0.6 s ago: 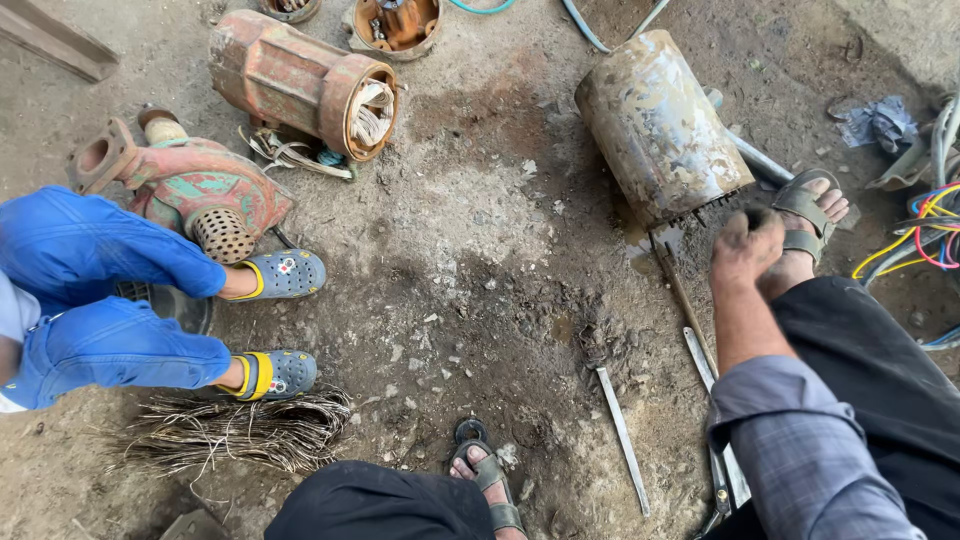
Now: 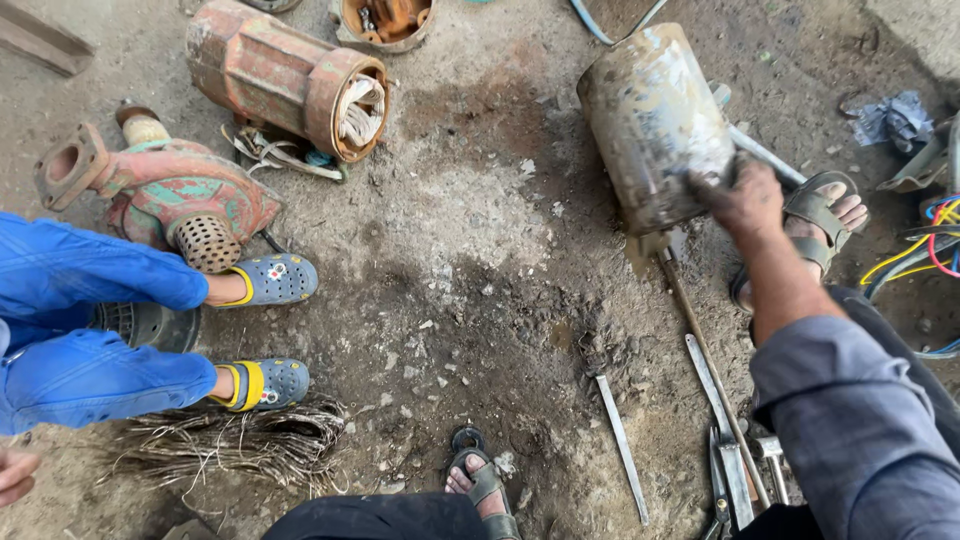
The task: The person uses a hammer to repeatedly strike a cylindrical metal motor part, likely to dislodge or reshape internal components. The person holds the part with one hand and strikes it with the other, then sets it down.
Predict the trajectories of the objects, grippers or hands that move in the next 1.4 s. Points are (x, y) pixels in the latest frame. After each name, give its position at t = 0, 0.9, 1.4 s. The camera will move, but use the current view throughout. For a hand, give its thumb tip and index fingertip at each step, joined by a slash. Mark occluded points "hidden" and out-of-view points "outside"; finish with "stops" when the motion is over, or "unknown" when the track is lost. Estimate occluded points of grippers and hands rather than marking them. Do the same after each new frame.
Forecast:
cylindrical metal motor casing: (657, 127) (594, 118) (602, 131)
left hand: (9, 411)/(8, 400) (451, 235)/(441, 208) (515, 205)/(513, 202)
right hand: (680, 177)/(727, 173) (603, 218)/(648, 168) (620, 226)/(632, 213)

